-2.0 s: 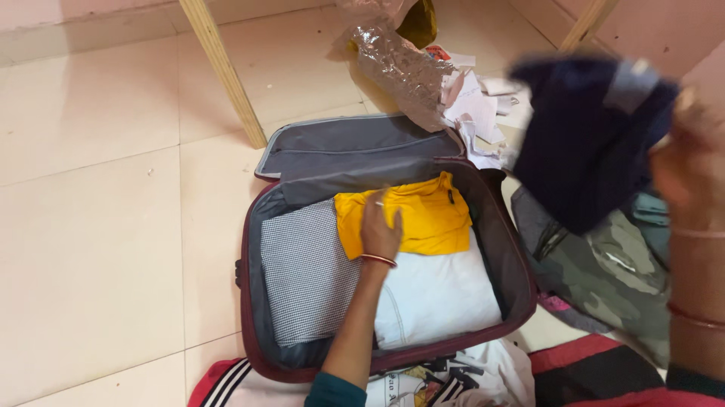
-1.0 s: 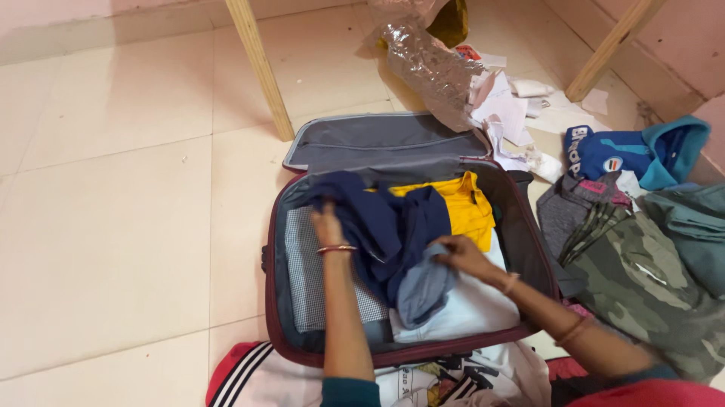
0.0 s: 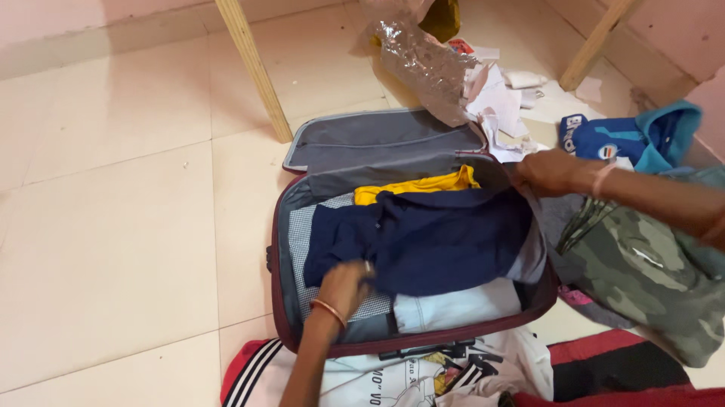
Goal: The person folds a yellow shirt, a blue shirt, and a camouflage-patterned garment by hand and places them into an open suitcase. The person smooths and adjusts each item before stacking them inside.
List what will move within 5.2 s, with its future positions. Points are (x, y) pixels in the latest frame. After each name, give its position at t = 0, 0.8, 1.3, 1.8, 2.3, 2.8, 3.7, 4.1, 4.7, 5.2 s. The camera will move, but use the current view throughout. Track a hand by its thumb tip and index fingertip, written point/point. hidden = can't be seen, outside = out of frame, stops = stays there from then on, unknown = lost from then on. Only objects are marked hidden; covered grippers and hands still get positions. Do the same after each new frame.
navy blue shirt: (431, 241) (419, 265) (405, 266) (397, 265) (400, 256) (437, 174) (380, 215) (382, 212) (395, 204) (394, 236)
left hand: (364, 288)/(370, 275) (360, 232)/(352, 224) (369, 274)/(356, 224) (361, 272)/(354, 238) (342, 230)/(331, 214) (201, 222)/(207, 193) (329, 326)/(327, 284) (324, 297)/(323, 293) (227, 268)/(233, 256) (268, 301)/(275, 285)
right hand: (529, 193)/(522, 194) (450, 223)/(448, 220) (433, 239)/(416, 208) (426, 231)/(419, 228) (443, 186)/(435, 173) (581, 89)/(576, 75) (480, 285)/(455, 265) (482, 238)/(476, 236) (514, 186)/(498, 189) (500, 278)/(517, 273)

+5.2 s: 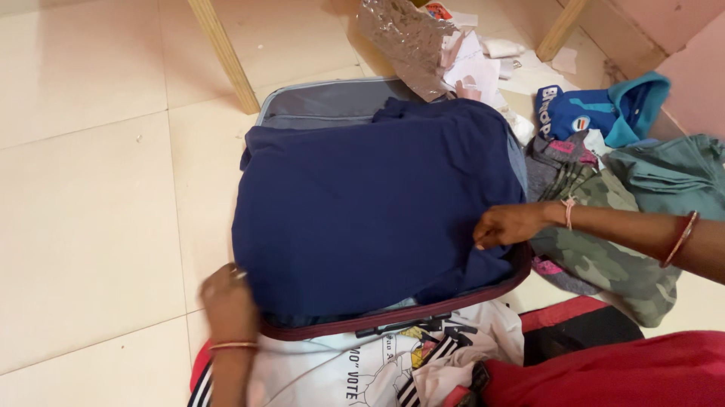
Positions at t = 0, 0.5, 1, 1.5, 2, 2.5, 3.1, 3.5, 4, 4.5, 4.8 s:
navy blue shirt: (374, 209) (363, 202) (367, 196) (363, 204) (366, 200) (374, 198) (376, 196) (374, 193) (375, 220) (375, 230) (381, 201)
left hand: (244, 281)/(249, 264) (370, 275)/(362, 249) (361, 274)/(355, 261) (354, 289)/(351, 273) (328, 291)/(333, 281) (304, 293)/(310, 285) (279, 282)/(281, 279) (221, 288)/(220, 277) (203, 337)/(207, 324) (169, 330)/(175, 316) (167, 263)/(172, 265)
right hand: (480, 248)/(496, 243) (472, 211)/(487, 226) (451, 249)/(458, 239) (462, 245)/(460, 237) (519, 243)/(523, 247) (523, 251)/(528, 255) (546, 272)/(553, 272) (541, 244)/(553, 232) (549, 284)/(561, 265) (554, 289)/(560, 273) (519, 195)/(519, 200)

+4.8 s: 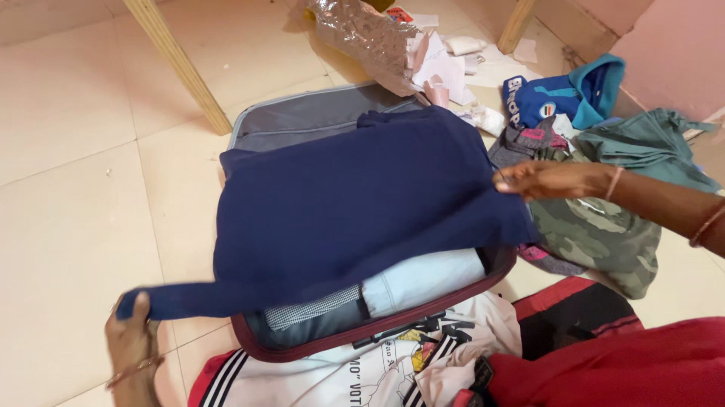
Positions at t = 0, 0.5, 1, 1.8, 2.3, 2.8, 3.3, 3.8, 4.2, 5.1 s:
navy blue shirt: (360, 209) (356, 201) (357, 196) (353, 191) (353, 221) (364, 232) (379, 226) (376, 222) stops
left hand: (142, 300)/(148, 301) (174, 254)/(174, 268) (186, 235)/(186, 245) (256, 280)/(256, 241) (226, 320)/(244, 283) (278, 282)/(260, 252) (385, 122)/(358, 116) (403, 110)/(404, 98) (371, 145)/(370, 124) (375, 114)/(380, 123)
right hand: (496, 189)/(497, 194) (468, 161)/(474, 158) (478, 162)/(485, 156) (481, 224)/(457, 203) (525, 226)/(489, 227) (486, 228)/(476, 226) (439, 127)/(437, 115) (413, 118)/(401, 67) (406, 109)/(405, 103) (431, 156)/(429, 141)

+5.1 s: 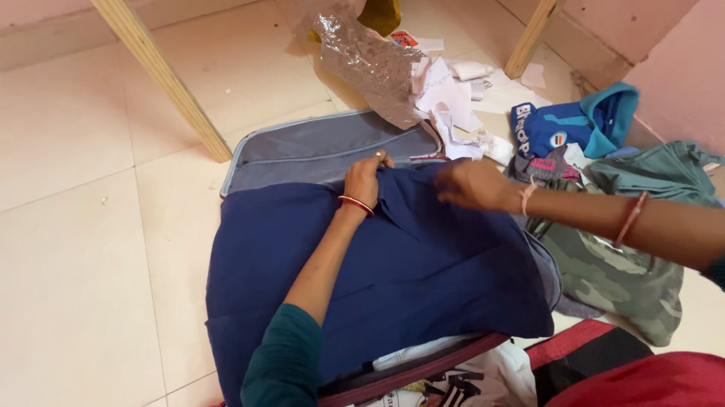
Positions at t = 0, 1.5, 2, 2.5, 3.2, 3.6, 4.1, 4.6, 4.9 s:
navy blue shirt: (377, 271) (379, 273) (379, 279) (374, 275) (366, 280) (366, 288) (367, 317) (357, 320) (361, 317)
left hand: (380, 157)/(386, 165) (396, 181)/(383, 167) (400, 193)/(388, 171) (267, 224)/(255, 204) (189, 238)/(186, 234) (147, 263)/(143, 261) (139, 383)/(142, 382) outside/(152, 402) (128, 363)/(133, 361)
right hand: (440, 201)/(437, 185) (444, 159)/(453, 137) (406, 187)/(404, 176) (444, 198)/(441, 175) (492, 184)/(488, 166) (502, 191)/(497, 172) (530, 286)/(517, 262) (526, 283)/(503, 266) (520, 260)/(507, 245)

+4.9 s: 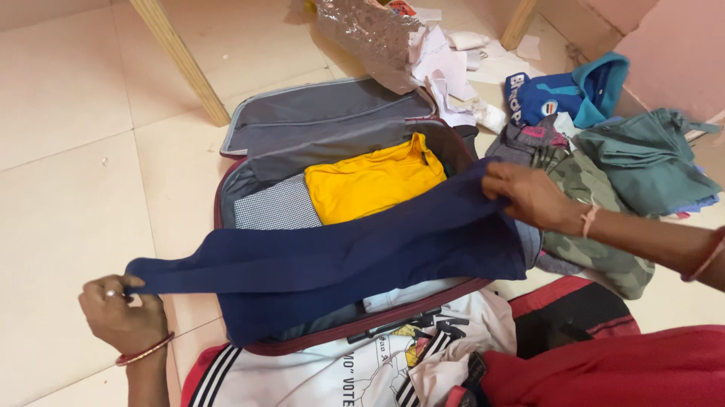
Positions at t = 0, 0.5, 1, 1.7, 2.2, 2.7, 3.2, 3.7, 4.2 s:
navy blue shirt: (357, 258) (360, 259) (365, 262) (386, 221) (380, 209) (370, 213) stops
left hand: (137, 296)/(143, 293) (158, 345)/(160, 345) (172, 303)/(175, 291) (272, 230)/(254, 219) (278, 214)/(263, 190) (224, 233)/(218, 220) stops
right hand: (507, 209)/(495, 194) (526, 259)/(507, 252) (501, 200)/(506, 172) (518, 173)/(530, 159) (500, 137)/(506, 108) (426, 244)/(413, 225) (266, 290)/(265, 275) (269, 286)/(262, 277) (283, 314)/(269, 297)

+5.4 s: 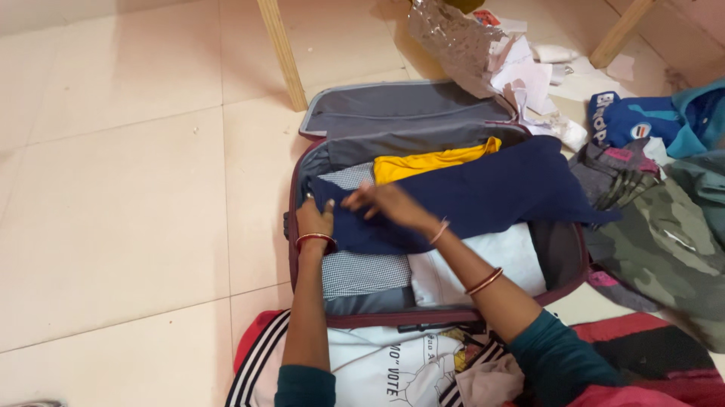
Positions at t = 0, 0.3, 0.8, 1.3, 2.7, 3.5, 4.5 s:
navy blue shirt: (453, 198) (434, 205) (448, 203) (463, 202) (478, 197) (483, 195) (457, 198)
left hand: (331, 203)/(316, 205) (309, 197)/(298, 188) (308, 206)/(294, 195) (334, 208)/(319, 190) (374, 204)/(361, 226) (386, 209)/(374, 212) (356, 200)/(340, 204)
right hand: (366, 184)/(351, 205) (422, 149)/(413, 158) (370, 244)/(364, 240) (387, 189)/(388, 195) (401, 206)/(401, 199) (402, 187)/(419, 186) (569, 167)/(556, 179)

